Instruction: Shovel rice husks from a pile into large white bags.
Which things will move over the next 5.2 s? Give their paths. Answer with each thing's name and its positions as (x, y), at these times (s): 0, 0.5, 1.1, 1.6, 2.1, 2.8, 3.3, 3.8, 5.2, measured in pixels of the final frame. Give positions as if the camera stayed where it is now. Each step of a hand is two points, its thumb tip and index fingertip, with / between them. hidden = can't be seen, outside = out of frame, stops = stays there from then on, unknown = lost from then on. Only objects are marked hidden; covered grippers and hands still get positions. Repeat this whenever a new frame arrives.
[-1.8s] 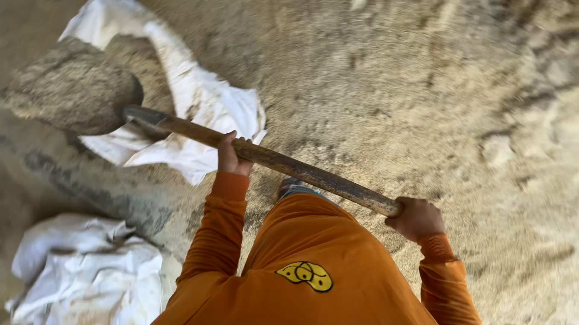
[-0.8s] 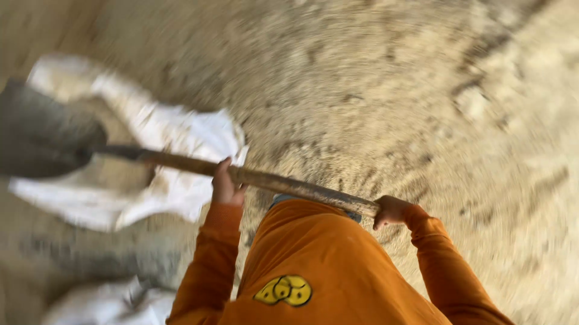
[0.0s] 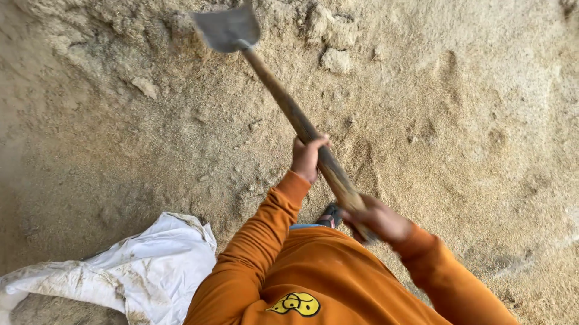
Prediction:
wooden-handled metal shovel: (289, 108) (335, 118) (336, 101) (314, 88) (327, 86) (353, 128) (351, 158) (300, 247) outside
left hand: (325, 137)/(319, 133) (378, 196)/(371, 190) (378, 184)/(376, 178) (345, 169)/(342, 161) (362, 174)/(354, 162) (354, 132)/(351, 135) (355, 155)/(353, 158) (307, 226)/(307, 227) (259, 316)/(258, 314)
right hand: (344, 214)/(344, 214) (366, 240)/(355, 229) (377, 227)/(367, 209) (334, 199)/(337, 180) (344, 204)/(342, 193) (404, 266)/(406, 261) (456, 283)/(461, 282) (497, 284)/(500, 279) (409, 293)/(412, 277)

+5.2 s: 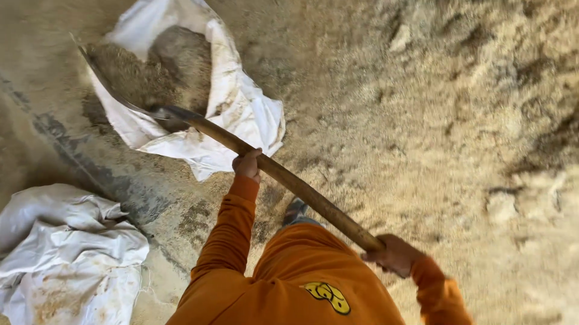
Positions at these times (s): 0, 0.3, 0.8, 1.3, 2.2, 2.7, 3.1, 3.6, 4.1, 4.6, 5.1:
wooden-handled metal shovel: (226, 139) (232, 150) (291, 109) (489, 119) (484, 114) (476, 129) (463, 122) (464, 111) (436, 123) (373, 114) (312, 123)
left hand: (259, 149)/(256, 151) (251, 153)/(248, 155) (312, 124)/(310, 128) (473, 165)/(467, 162) (447, 196)/(438, 192) (461, 199)/(453, 192) (449, 176)/(430, 179) (467, 118)/(460, 121) (448, 134)/(444, 136) (390, 137)/(389, 140) (356, 141)/(358, 141)
right hand: (364, 254)/(372, 254) (369, 253)/(371, 256) (401, 293)/(403, 268) (452, 207)/(442, 215) (422, 202)/(420, 202) (423, 209)/(422, 206) (424, 233)/(428, 234) (452, 226)/(457, 228) (454, 254)/(454, 255) (485, 247)/(483, 248) (461, 238)/(463, 234)

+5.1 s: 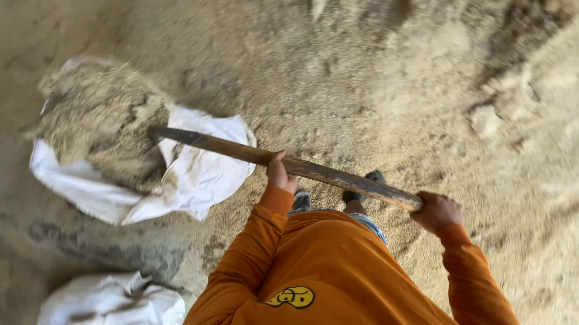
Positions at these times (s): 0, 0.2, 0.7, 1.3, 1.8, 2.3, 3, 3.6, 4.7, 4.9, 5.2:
wooden-handled metal shovel: (233, 150) (231, 154) (216, 181) (241, 164) (269, 211) (335, 196) (455, 103) (429, 92) (426, 88) (419, 105) (416, 108)
left hand: (284, 150)/(286, 150) (282, 155)/(285, 155) (251, 169)/(254, 172) (262, 155)/(264, 159) (255, 198)/(267, 203) (322, 178)/(328, 186) (451, 157)/(445, 155) (423, 163)/(418, 157) (427, 156)/(421, 153) (424, 139)/(416, 142) (417, 125)/(413, 131)
right hand: (414, 209)/(415, 204) (413, 212)/(414, 204) (388, 230)/(388, 220) (387, 243)/(386, 247) (402, 240)/(400, 233) (462, 308)/(464, 304) (435, 196)/(433, 187) (394, 196)/(397, 194) (389, 197)/(391, 195) (402, 218)/(413, 215) (422, 229)/(433, 229)

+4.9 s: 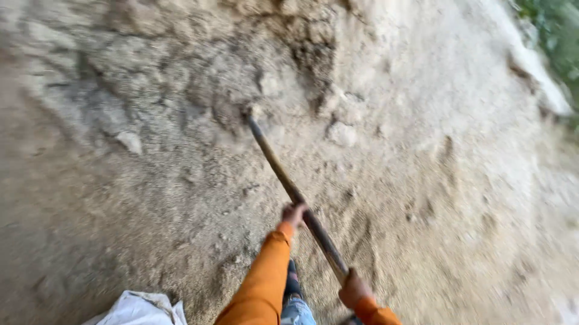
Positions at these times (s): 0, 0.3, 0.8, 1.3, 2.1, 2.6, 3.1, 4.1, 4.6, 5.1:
wooden-handled metal shovel: (282, 178) (278, 191) (268, 204) (238, 263) outside outside outside outside (268, 321) (274, 211)
left hand: (307, 204)/(305, 207) (295, 193)/(296, 199) (307, 220)/(305, 225) (280, 257)/(279, 261) outside outside outside outside (302, 303)/(304, 305) (316, 234)/(311, 232)
right hand: (343, 289)/(351, 271) (358, 301)/(368, 289) (376, 322)/(385, 313) (388, 324)/(392, 317) (407, 301)/(406, 289) outside/(393, 309) outside outside outside outside/(368, 308)

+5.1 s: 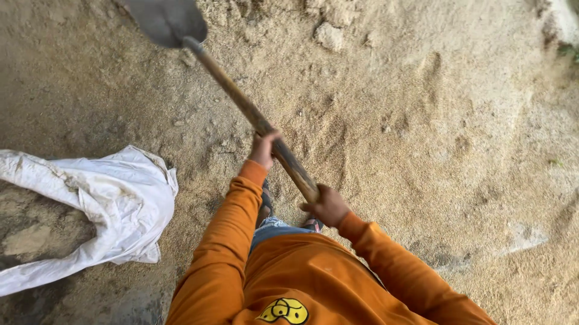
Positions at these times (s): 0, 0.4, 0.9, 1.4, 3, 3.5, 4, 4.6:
wooden-handled metal shovel: (240, 99) (263, 92) (230, 26) (247, 53) (266, 75) (162, 101) (156, 150) (182, 185)
left hand: (277, 130)/(275, 131) (297, 160)/(294, 160) (280, 104)/(279, 103) (281, 113)/(278, 115) (286, 76)/(285, 74) (207, 95)/(210, 98) (187, 126)/(197, 131) (208, 156)/(213, 157)
right hand: (303, 207)/(311, 198) (284, 187)/(285, 178) (260, 116)/(269, 112) (277, 146)/(283, 138) (350, 153)/(356, 144) (313, 103)/(312, 98) (302, 94)/(297, 86) (307, 100)/(299, 92)

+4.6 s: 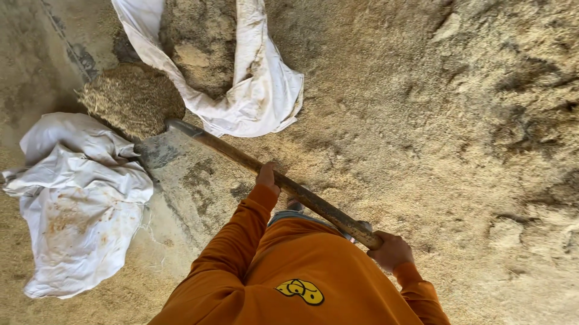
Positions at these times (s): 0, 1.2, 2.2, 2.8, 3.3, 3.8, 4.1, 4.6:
wooden-handled metal shovel: (235, 155) (264, 130) (517, 192) (529, 170) (529, 160) (551, 138) (524, 154) (487, 172)
left hand: (273, 161)/(273, 165) (297, 148)/(297, 152) (508, 206)/(496, 205) (469, 234)/(465, 228) (476, 216)/(472, 213) (492, 205)/(486, 202) (467, 217)/(462, 210) (497, 195)/(481, 195)
right hand: (369, 253)/(373, 237) (369, 258)/(370, 258) (452, 301)/(465, 284) (439, 233)/(449, 227) (449, 214)/(455, 214) (443, 203)/(451, 205) (432, 214)/(446, 217) (380, 262)/(398, 270)

